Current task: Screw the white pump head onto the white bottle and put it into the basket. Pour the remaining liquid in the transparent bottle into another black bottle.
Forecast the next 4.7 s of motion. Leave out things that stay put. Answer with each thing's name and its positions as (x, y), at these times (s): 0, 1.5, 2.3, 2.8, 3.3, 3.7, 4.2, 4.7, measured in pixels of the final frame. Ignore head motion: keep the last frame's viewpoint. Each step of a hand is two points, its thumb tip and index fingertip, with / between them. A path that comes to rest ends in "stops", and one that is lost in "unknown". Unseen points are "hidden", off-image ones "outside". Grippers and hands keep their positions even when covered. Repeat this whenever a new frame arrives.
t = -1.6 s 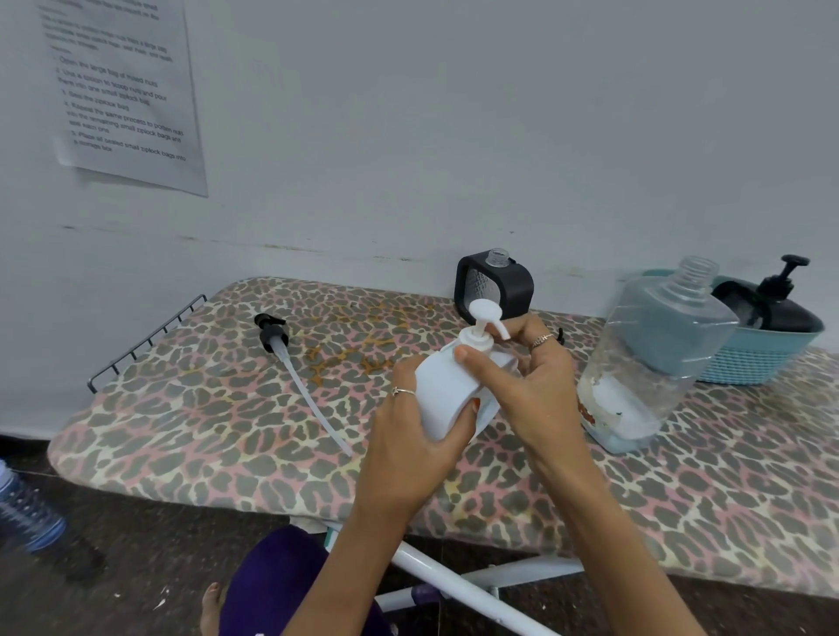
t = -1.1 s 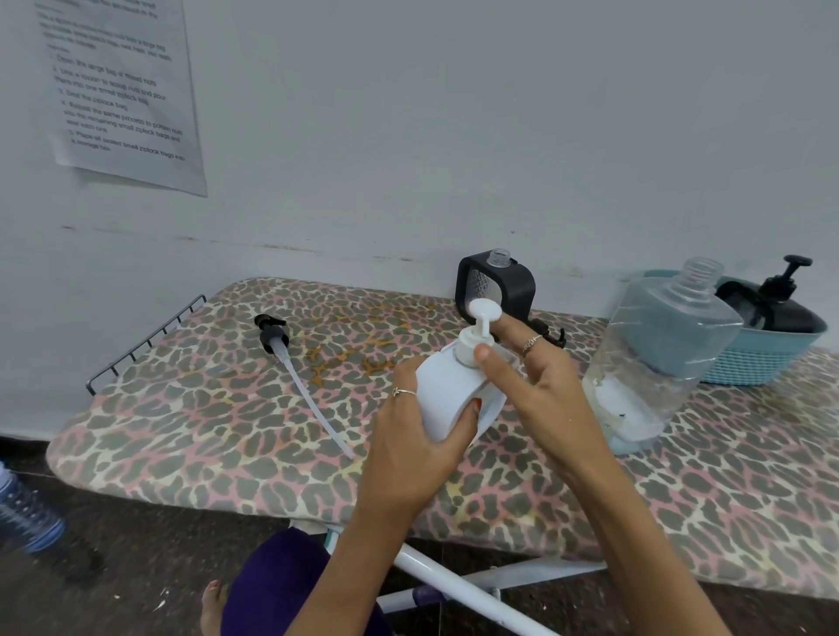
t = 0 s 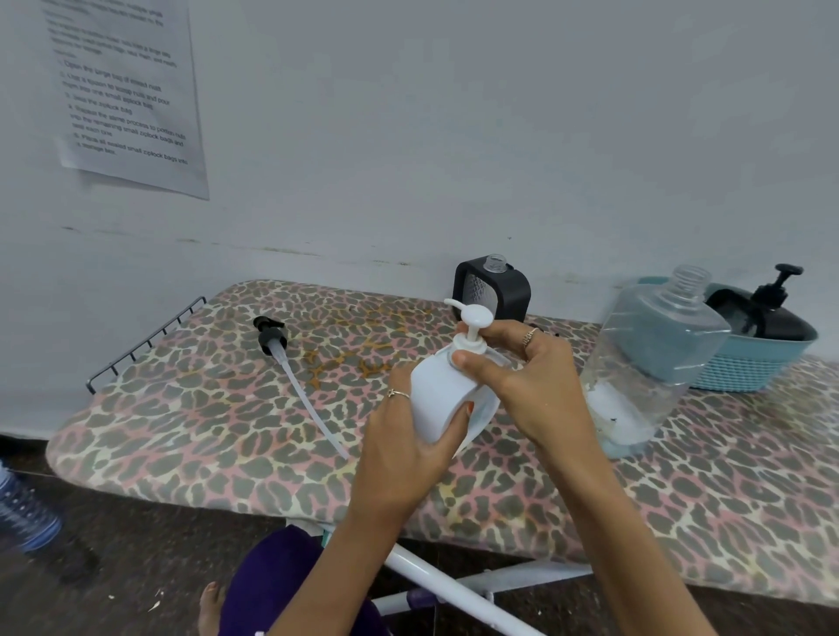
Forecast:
white pump bottle: (451, 391) (457, 400) (696, 176) (760, 261) (699, 309) (701, 307) (719, 306) (720, 315)
left hand: (475, 402)/(431, 364) (399, 377)/(429, 394) (469, 389)/(442, 389) (495, 397)/(461, 402) (502, 396)/(466, 394) (501, 394)/(466, 392) (491, 400)/(452, 388) (483, 401)/(445, 396)
right hand: (457, 356)/(461, 325) (473, 390)/(475, 336) (725, 164)/(761, 131) (765, 254)/(806, 269) (701, 312)/(728, 306) (701, 315)/(736, 303) (715, 296)/(764, 285) (607, 409)/(677, 358)

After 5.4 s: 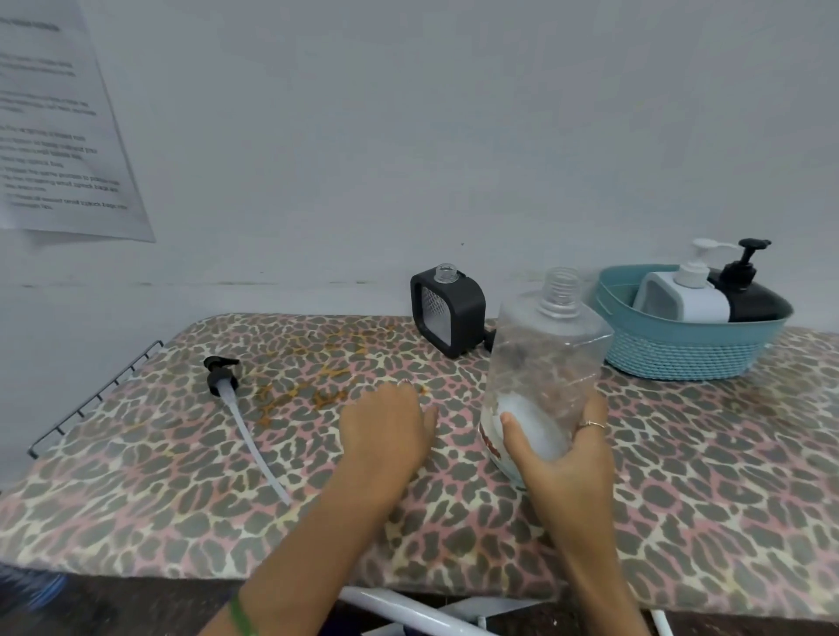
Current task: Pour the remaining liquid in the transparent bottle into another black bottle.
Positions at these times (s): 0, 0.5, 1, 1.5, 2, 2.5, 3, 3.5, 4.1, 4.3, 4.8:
large transparent bottle: (543, 378) (538, 371) (539, 369) (539, 376) (539, 381) (492, 344) (502, 333) (494, 328) (496, 321) (495, 321) (502, 310)
black square bottle with clear window: (448, 312) (448, 312) (431, 301) (393, 391) (377, 422) (375, 418) stops
left hand: (433, 395)/(400, 403) (474, 315)/(478, 274) (458, 310)/(456, 281) (382, 381)/(385, 324) (385, 430)/(341, 375) stops
right hand: (496, 418)/(556, 368) (493, 424)/(554, 368) (495, 419)/(551, 366) (493, 416)/(551, 372) (488, 423)/(547, 374) (502, 402)/(516, 317) (534, 373)/(517, 291) (539, 357)/(511, 280) (545, 345)/(510, 271) (540, 336)/(509, 267) (546, 327)/(514, 255)

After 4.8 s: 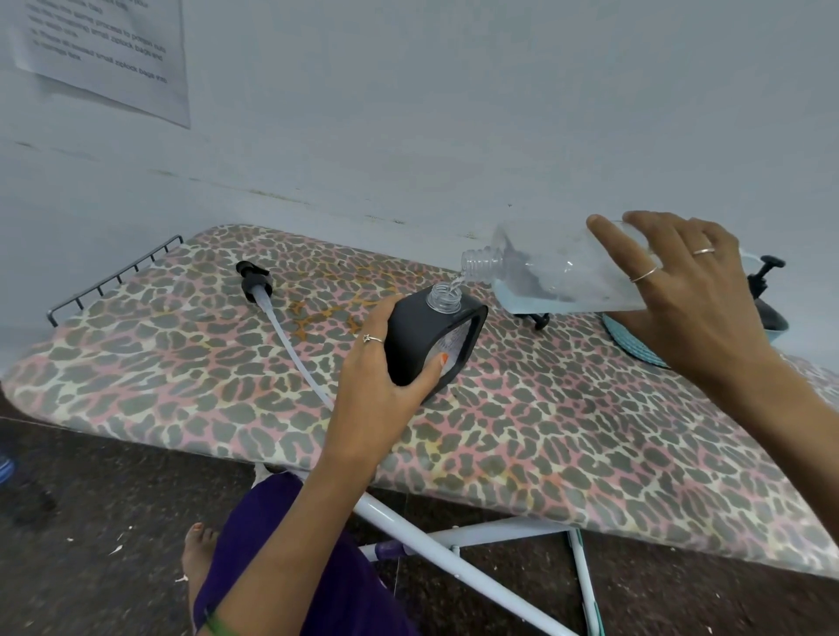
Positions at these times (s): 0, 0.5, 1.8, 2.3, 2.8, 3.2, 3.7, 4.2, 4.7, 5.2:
large transparent bottle: (569, 268) (576, 258) (583, 254) (584, 253) (584, 252) (584, 252) (583, 251) (579, 251) stops
right hand: (603, 292)/(604, 216) (613, 276)/(614, 206) (618, 268)/(621, 199) (616, 267)/(620, 199) (613, 260)/(623, 196) (622, 268)/(623, 195) (625, 268)/(623, 193) (619, 266)/(618, 194) (618, 268)/(614, 191) (618, 261)/(611, 190)

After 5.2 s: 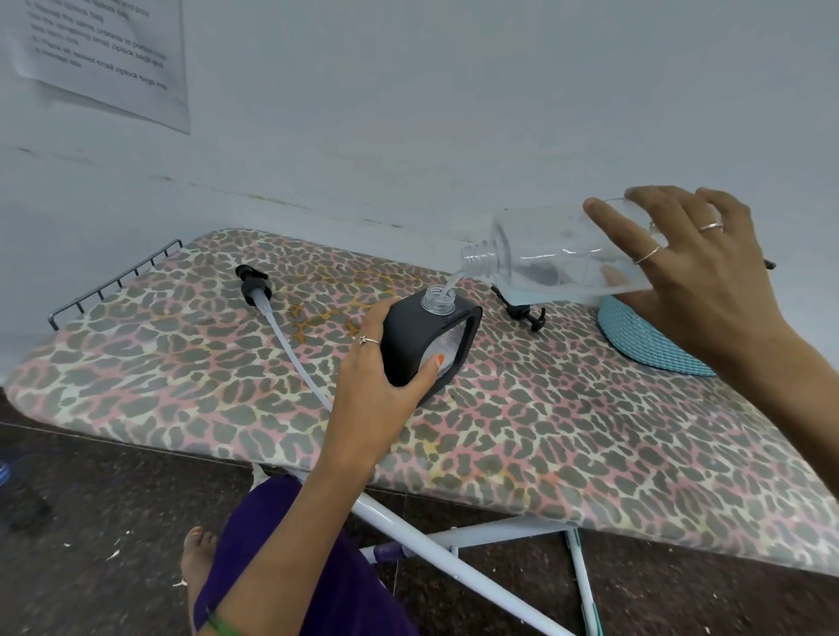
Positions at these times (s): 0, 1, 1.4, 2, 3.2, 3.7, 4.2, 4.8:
large transparent bottle: (570, 252) (567, 249) (562, 248) (559, 247) (552, 244) (551, 239) (549, 236) (544, 233)
left hand: (439, 357)/(403, 298) (438, 356)/(402, 298) (439, 356)/(403, 298) (439, 356)/(401, 299) (434, 338)/(399, 297) (421, 332)/(396, 297) stops
right hand: (611, 263)/(603, 195) (612, 257)/(599, 192) (611, 256)/(594, 194) (614, 253)/(589, 193) (607, 239)/(580, 189) (614, 232)/(579, 182) (615, 225)/(571, 181) (611, 218)/(560, 177)

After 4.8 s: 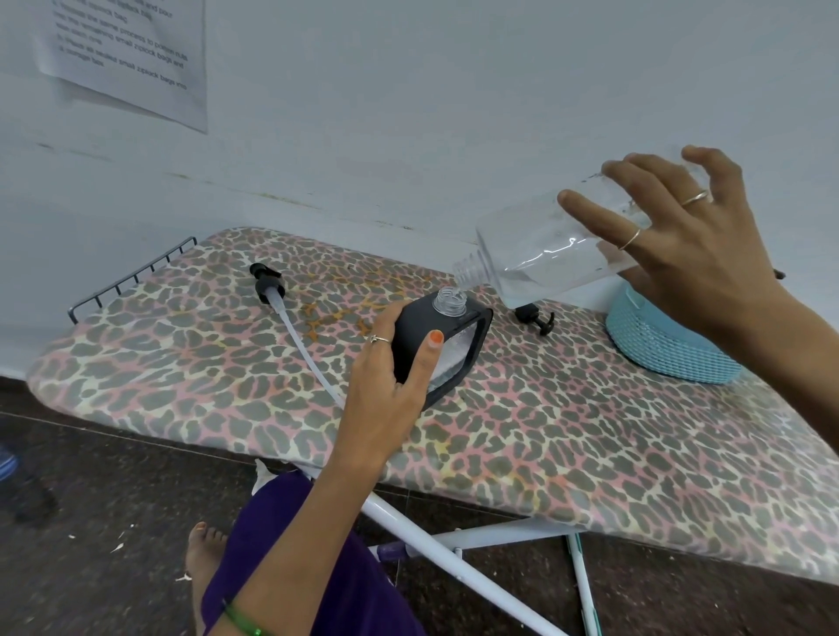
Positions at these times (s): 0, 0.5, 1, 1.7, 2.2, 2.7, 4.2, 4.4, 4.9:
large transparent bottle: (558, 239) (557, 233) (553, 225) (549, 213) (545, 209) (539, 200) (537, 186) (535, 184) (532, 180)
right hand: (625, 225)/(577, 184) (621, 218)/(572, 175) (624, 203)/(561, 168) (625, 175)/(551, 153) (623, 164)/(544, 148) (623, 147)/(531, 149) (600, 128)/(519, 140) (602, 127)/(520, 139) (595, 123)/(514, 140)

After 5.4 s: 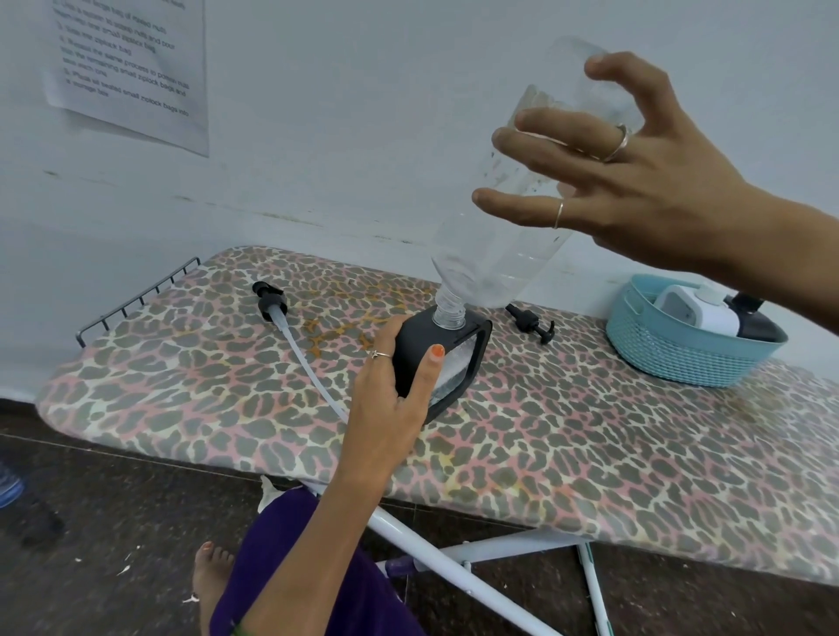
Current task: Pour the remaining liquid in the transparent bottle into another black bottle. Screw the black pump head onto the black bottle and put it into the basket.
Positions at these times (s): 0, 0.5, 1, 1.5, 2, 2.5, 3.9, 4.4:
large transparent bottle: (520, 194) (539, 216) (562, 301) (640, 334) (669, 351) (696, 340) stops
black pump head with short tube: (528, 321) (528, 321) (528, 321) (528, 321) (528, 321) (528, 321) (587, 224) (521, 238)
right hand: (581, 140)/(500, 158) (627, 175)/(525, 173) (616, 327)/(583, 253) (594, 361)/(645, 331) (605, 377)/(671, 356) (542, 366)/(552, 337) (572, 232)/(602, 210) (505, 250)/(522, 220)

